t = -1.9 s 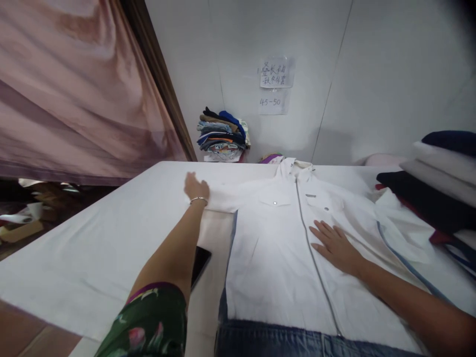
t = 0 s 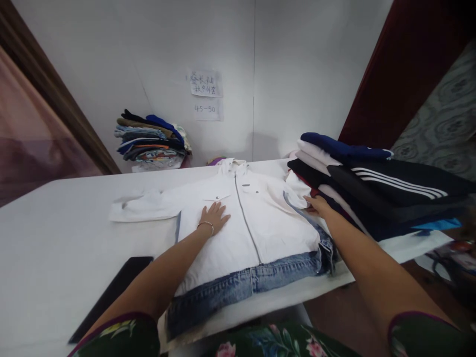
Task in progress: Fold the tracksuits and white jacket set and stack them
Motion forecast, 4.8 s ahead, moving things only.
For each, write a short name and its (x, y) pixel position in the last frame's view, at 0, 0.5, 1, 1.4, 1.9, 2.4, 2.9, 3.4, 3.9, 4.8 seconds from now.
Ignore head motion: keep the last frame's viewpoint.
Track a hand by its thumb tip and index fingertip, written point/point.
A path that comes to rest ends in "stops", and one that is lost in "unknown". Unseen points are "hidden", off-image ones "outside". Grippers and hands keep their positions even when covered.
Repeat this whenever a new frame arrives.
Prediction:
right hand: (303, 197)/(308, 198) (308, 153)/(305, 149) unknown

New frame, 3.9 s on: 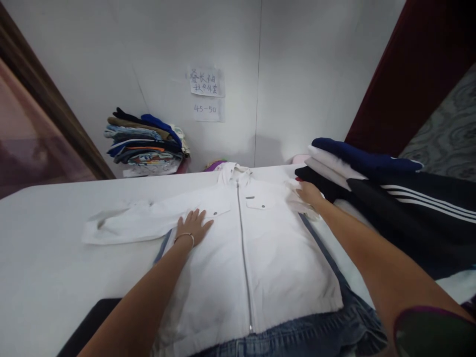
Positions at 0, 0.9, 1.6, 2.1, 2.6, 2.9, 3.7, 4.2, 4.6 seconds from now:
white jacket with denim hem: (244, 253) (246, 258) (246, 258) (247, 258) (250, 262) (250, 273) (252, 273) (227, 267) (223, 266)
left hand: (211, 221)/(204, 211) (211, 221)/(205, 211) (292, 269)/(288, 264) (323, 321)/(318, 301) (299, 301)/(291, 296) (267, 191)/(260, 184) (225, 115)/(217, 96) unknown
right hand: (296, 191)/(296, 187) (300, 238)/(290, 228) (319, 233)/(317, 221) (314, 242)/(310, 227) (321, 242)/(315, 229) (322, 241)/(318, 230) (328, 291)/(299, 251) (258, 303)/(249, 279) (263, 305)/(251, 284)

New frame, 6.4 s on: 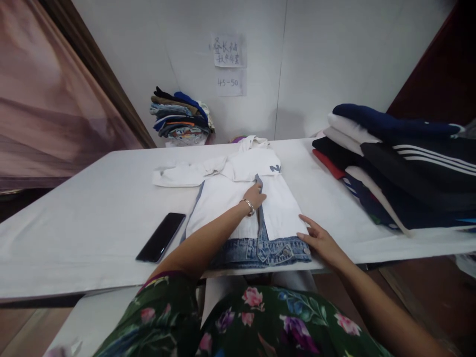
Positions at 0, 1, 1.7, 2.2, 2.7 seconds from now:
right hand: (298, 232)/(297, 216) (269, 254)/(264, 227) (286, 189)/(280, 184) (281, 174)/(280, 176) (281, 170)/(280, 170)

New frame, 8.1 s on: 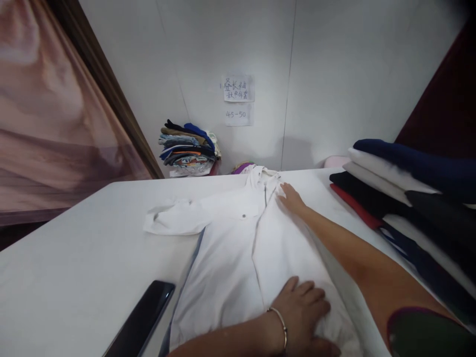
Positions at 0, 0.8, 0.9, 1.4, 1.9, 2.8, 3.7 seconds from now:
white jacket with denim hem: (253, 253) (258, 261) (260, 265) (260, 264) (263, 276) (261, 275) (262, 261)
left hand: outside/(343, 305) (342, 354)/(336, 308) (340, 349)/(336, 309) (285, 331)/(290, 303) (261, 259)/(269, 245) (321, 344)/(314, 299) (182, 212)/(169, 205)
right hand: (280, 198)/(280, 187) (297, 260)/(295, 243) (299, 259)/(297, 243) (353, 323)/(342, 291) (351, 328)/(334, 307) (302, 266)/(293, 241) (278, 224)/(280, 214)

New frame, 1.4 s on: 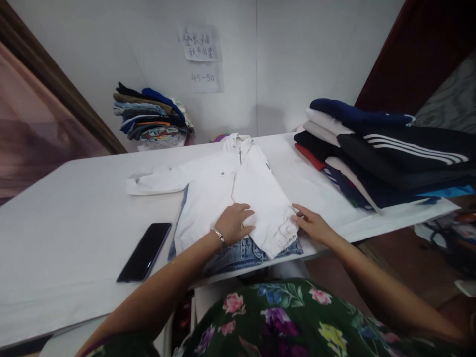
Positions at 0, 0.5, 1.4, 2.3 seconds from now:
white jacket with denim hem: (234, 198) (238, 208) (235, 204) (239, 205)
left hand: (252, 229)/(256, 216) (236, 200)/(242, 191) (274, 232)/(273, 214) (160, 174)/(145, 169)
right hand: (293, 217)/(291, 207) (292, 220)/(285, 215) (261, 190)/(256, 178) (251, 179)/(252, 172)

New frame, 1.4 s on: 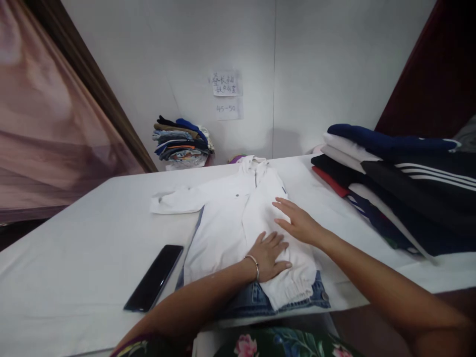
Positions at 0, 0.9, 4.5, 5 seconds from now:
white jacket with denim hem: (249, 230) (253, 229) (267, 229) (267, 227)
left hand: (292, 268)/(290, 245) (181, 194)/(169, 189) (275, 248)/(267, 231) (238, 215)/(246, 222)
right hand: (278, 218)/(272, 203) (266, 201)/(268, 193) (288, 112)/(277, 113) (261, 276)/(236, 267)

